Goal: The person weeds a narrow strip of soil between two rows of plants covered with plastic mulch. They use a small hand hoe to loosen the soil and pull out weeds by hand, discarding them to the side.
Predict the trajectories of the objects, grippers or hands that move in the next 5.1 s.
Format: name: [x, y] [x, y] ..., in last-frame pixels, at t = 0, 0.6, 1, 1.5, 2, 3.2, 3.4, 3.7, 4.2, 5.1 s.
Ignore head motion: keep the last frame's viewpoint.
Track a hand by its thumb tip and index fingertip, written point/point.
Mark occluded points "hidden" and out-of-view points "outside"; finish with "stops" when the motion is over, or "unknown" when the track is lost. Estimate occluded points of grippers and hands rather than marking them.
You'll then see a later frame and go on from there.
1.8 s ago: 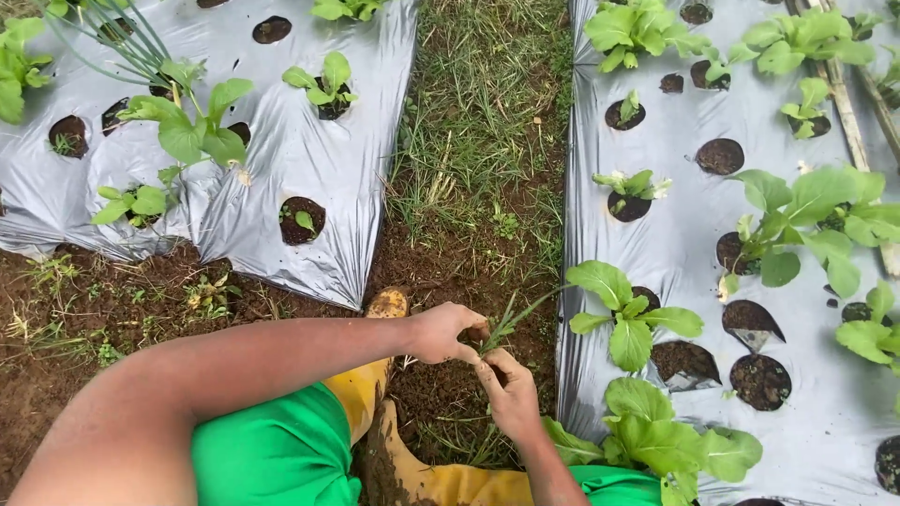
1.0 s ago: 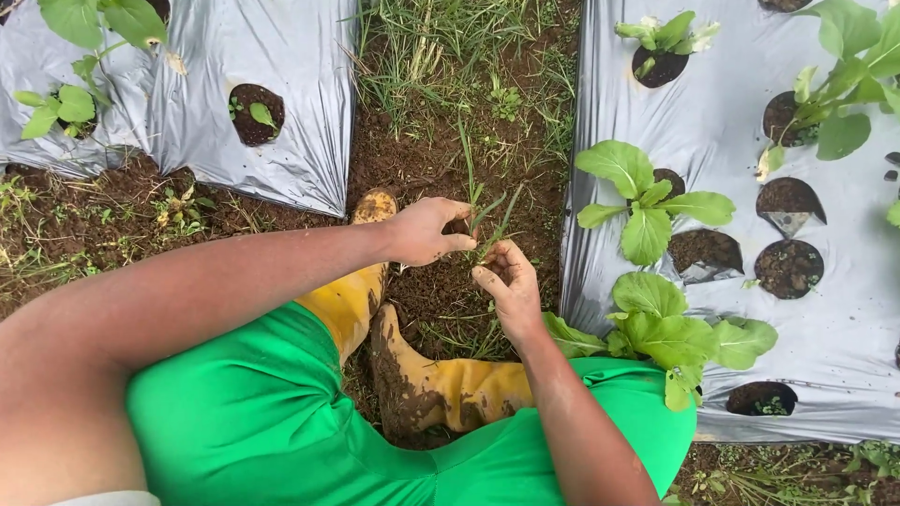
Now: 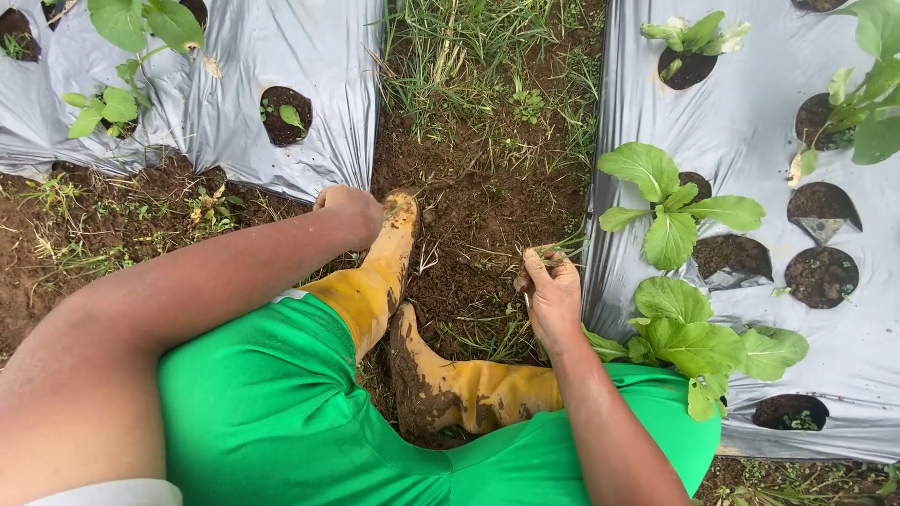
small grassy weed tuft with muddy roots: [546, 257] [497, 265] [494, 265] [483, 261] [490, 263] [484, 295] [490, 297] [465, 289] [458, 284] [330, 247]
left hand: [362, 229]/[354, 227] [476, 284]/[470, 269] [482, 274]/[473, 268] [472, 244]/[467, 235] [484, 256]/[472, 256] [415, 214]/[404, 203] [367, 210]/[357, 201] [452, 292]/[453, 267] [438, 271]/[442, 270] [346, 229]/[334, 221]
right hand: [528, 250]/[534, 256] [479, 273]/[477, 272] [476, 272]/[473, 285] [482, 267]/[478, 278] [475, 277]/[471, 297] [468, 304]/[475, 334] [478, 289]/[479, 320] [466, 289]/[466, 318] [484, 315]/[470, 293] [505, 301]/[523, 295]

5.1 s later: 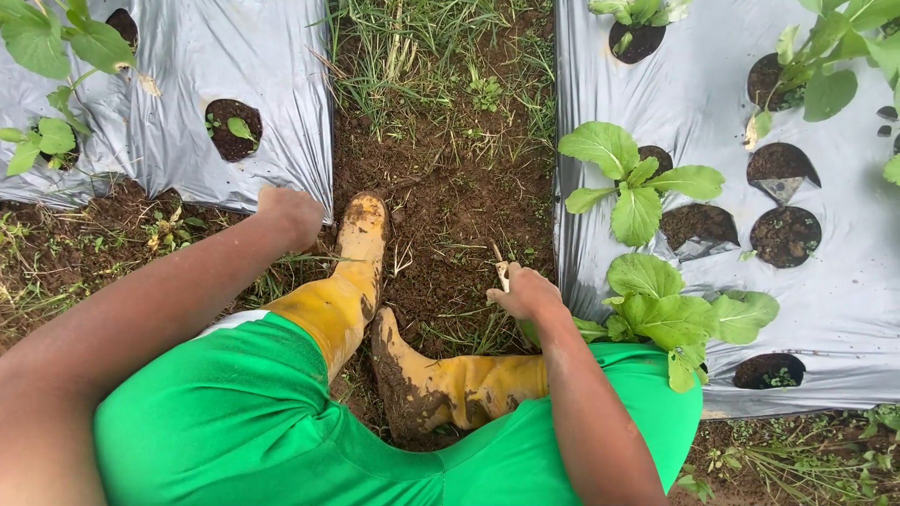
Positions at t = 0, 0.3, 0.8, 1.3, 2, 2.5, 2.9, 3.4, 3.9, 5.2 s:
small hand hoe with pale wooden handle: [503, 273] [503, 270] [480, 213] [425, 199] [490, 168] [523, 168] [485, 148] [479, 194] [483, 245] [478, 254]
left hand: [317, 237]/[304, 230] [324, 237]/[310, 231] [308, 235]/[293, 222] [291, 234]/[281, 228] [306, 222]/[296, 216] [318, 221]/[320, 219] [313, 221]/[315, 220] [311, 221]/[306, 223] [316, 223]/[310, 215] [422, 219]/[424, 212]
right hand: [487, 292]/[505, 283] [504, 292]/[521, 288] [467, 233]/[483, 227] [420, 210]/[429, 211] [477, 184]/[488, 180] [505, 183]/[526, 179] [470, 177]/[494, 158] [466, 219]/[481, 212] [483, 265]/[488, 255] [485, 291]/[487, 252]

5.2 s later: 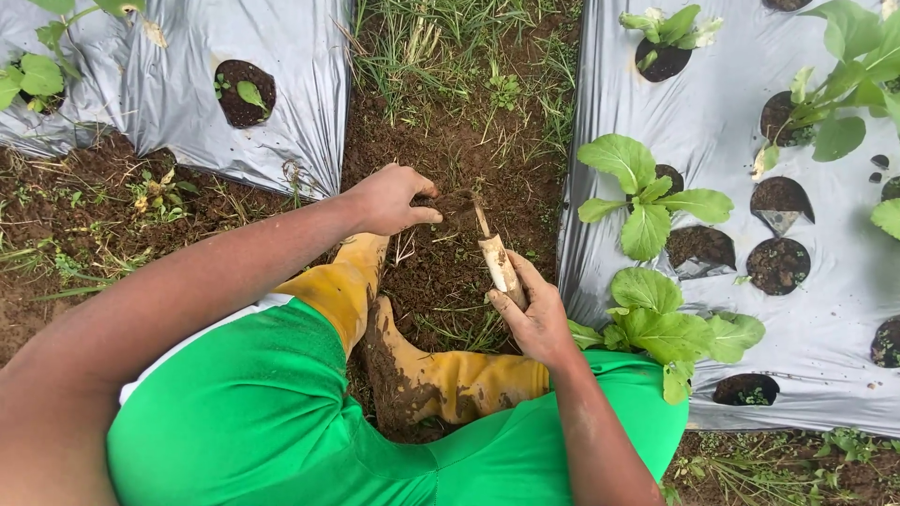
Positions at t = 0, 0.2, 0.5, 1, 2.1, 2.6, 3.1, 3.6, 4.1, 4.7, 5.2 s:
small hand hoe with pale wooden handle: [494, 253] [495, 251] [521, 240] [553, 224] [483, 219] [443, 239] [449, 206] [441, 155] [446, 24] [476, 209] [493, 120]
bunch of loose grass weeds: hidden hidden hidden hidden hidden hidden [391, 48] [391, 48] [391, 48] [420, 168] [420, 181]
left hand: [437, 212]/[437, 204] [431, 209]/[432, 199] [412, 204]/[412, 193] [275, 208]/[249, 160] [338, 184]/[313, 157] [313, 183]/[312, 159] [313, 182]/[311, 163] [310, 184]/[289, 141] [307, 186]/[291, 150] [309, 182]/[289, 159] [310, 187]/[290, 163]
right hand: [496, 291]/[501, 252] [499, 288]/[506, 250] [519, 278]/[531, 241] [535, 251]/[544, 234] [472, 231]/[489, 226] [441, 257]/[445, 250] [442, 219]/[448, 215] [435, 171]/[437, 176] [429, 60]/[439, 59] [469, 229]/[475, 241] [479, 133]/[477, 146]

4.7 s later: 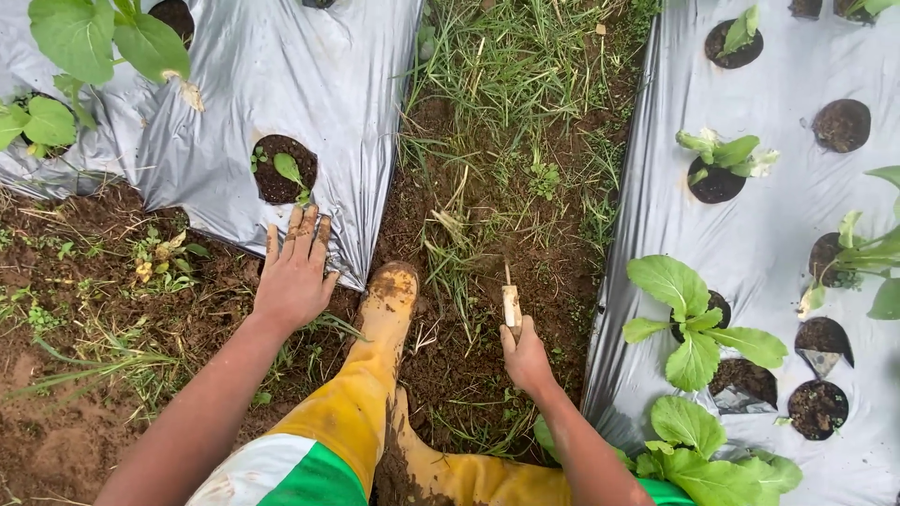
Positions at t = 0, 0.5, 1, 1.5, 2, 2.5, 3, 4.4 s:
small hand hoe with pale wooden handle: [510, 301] [537, 212] [504, 330] [488, 287] [494, 244] [504, 246] [500, 299] [501, 268]
bunch of loose grass weeds: [457, 253] [453, 262] [453, 341] stops
right hand: [502, 323]/[506, 334] [522, 224]/[517, 234] [504, 357]/[511, 368] [479, 305]/[477, 316] [491, 261]/[491, 267] [492, 269]/[500, 277] [490, 318]/[493, 325] [487, 289]/[489, 302]

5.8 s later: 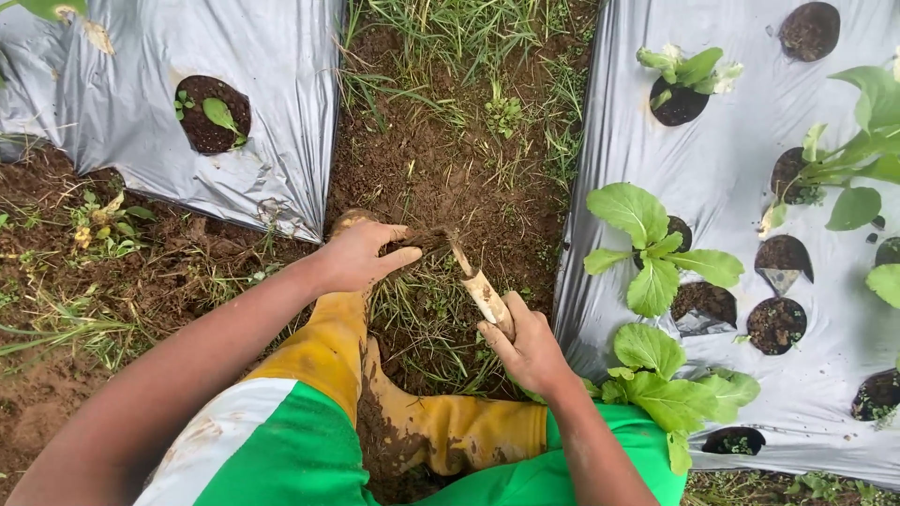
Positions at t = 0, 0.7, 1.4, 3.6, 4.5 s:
small hand hoe with pale wooden handle: [482, 291] [534, 263] [482, 290] hidden [542, 277]
left hand: [417, 249]/[417, 240] [381, 226]/[390, 230] [412, 260]/[395, 263] [422, 255]/[425, 228] [396, 283]/[412, 261]
right hand: [487, 322]/[498, 327] [528, 299]/[526, 309] [489, 321]/[503, 321] unknown

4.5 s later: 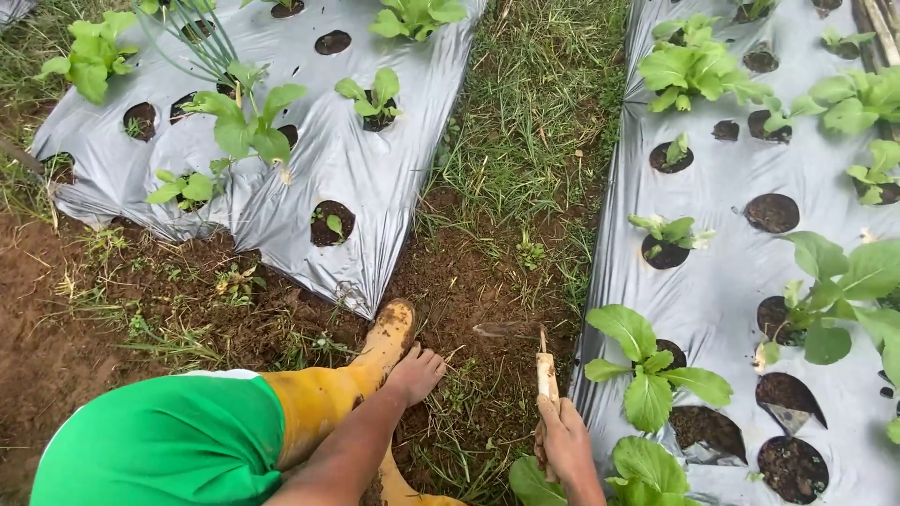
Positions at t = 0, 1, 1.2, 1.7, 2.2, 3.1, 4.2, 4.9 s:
small hand hoe with pale wooden handle: [546, 371] [563, 367] [565, 367] [565, 369] [566, 366] [559, 367] [557, 362] [573, 368]
bunch of loose grass weeds: [461, 401] [500, 426] [498, 386] [503, 404] [503, 407] [489, 427] [482, 417] [380, 305]
left hand: [428, 379]/[445, 364] [482, 405]/[486, 395] [472, 392]/[467, 365] [525, 410]/[501, 357] [507, 418]/[499, 374] [482, 441]/[483, 399] [465, 419]/[478, 398] [349, 323]/[373, 287]
right hand: [545, 401]/[541, 420] [560, 392]/[552, 418] [561, 395]/[553, 420] [563, 396]/[554, 419] [554, 392]/[554, 414] [546, 396]/[548, 417] [540, 390]/[545, 412] [556, 392]/[558, 409]

